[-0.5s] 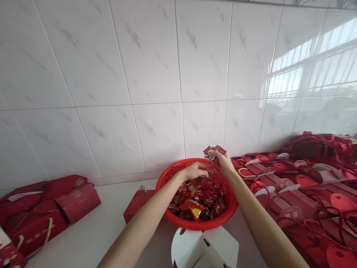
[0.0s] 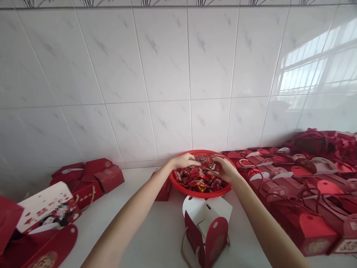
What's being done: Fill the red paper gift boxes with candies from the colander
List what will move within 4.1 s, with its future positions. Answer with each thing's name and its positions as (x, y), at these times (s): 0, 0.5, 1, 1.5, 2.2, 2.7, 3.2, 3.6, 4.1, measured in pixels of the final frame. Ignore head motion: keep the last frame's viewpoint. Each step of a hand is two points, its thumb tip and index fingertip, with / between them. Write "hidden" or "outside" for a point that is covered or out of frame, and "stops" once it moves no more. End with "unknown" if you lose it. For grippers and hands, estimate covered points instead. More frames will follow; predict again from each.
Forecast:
handful of red wrapped candies: (210, 164) (205, 164) (209, 167) (211, 166) (213, 166) (214, 165) (213, 163) (214, 166) (206, 189)
left hand: (203, 167)/(198, 168) (199, 168)/(199, 171) (191, 169)/(196, 160) (195, 163)/(194, 163) (197, 186)/(205, 185) (198, 175)/(200, 174) (198, 168)/(199, 163) (195, 196)/(196, 193) (195, 211)/(197, 208)
right hand: (210, 158)/(209, 158) (205, 163)/(206, 163) (207, 160)/(209, 161) (206, 164)/(208, 163) (210, 161)/(213, 161) (211, 160)/(215, 160) (210, 159)/(212, 159) (206, 168)/(207, 166) (197, 199)/(201, 205)

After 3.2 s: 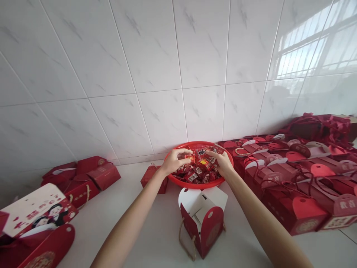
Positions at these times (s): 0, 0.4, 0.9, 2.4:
red paper gift box with rope handles: (202, 221) (202, 221) (202, 221) (206, 237)
handful of red wrapped candies: (208, 155) (208, 158) (200, 181) hidden
left hand: (192, 161)/(194, 155) (189, 189)/(191, 185) (190, 203)/(192, 199) (188, 243)/(194, 201)
right hand: (204, 151)/(207, 150) (200, 160)/(201, 158) (190, 193)/(194, 198) outside/(198, 224)

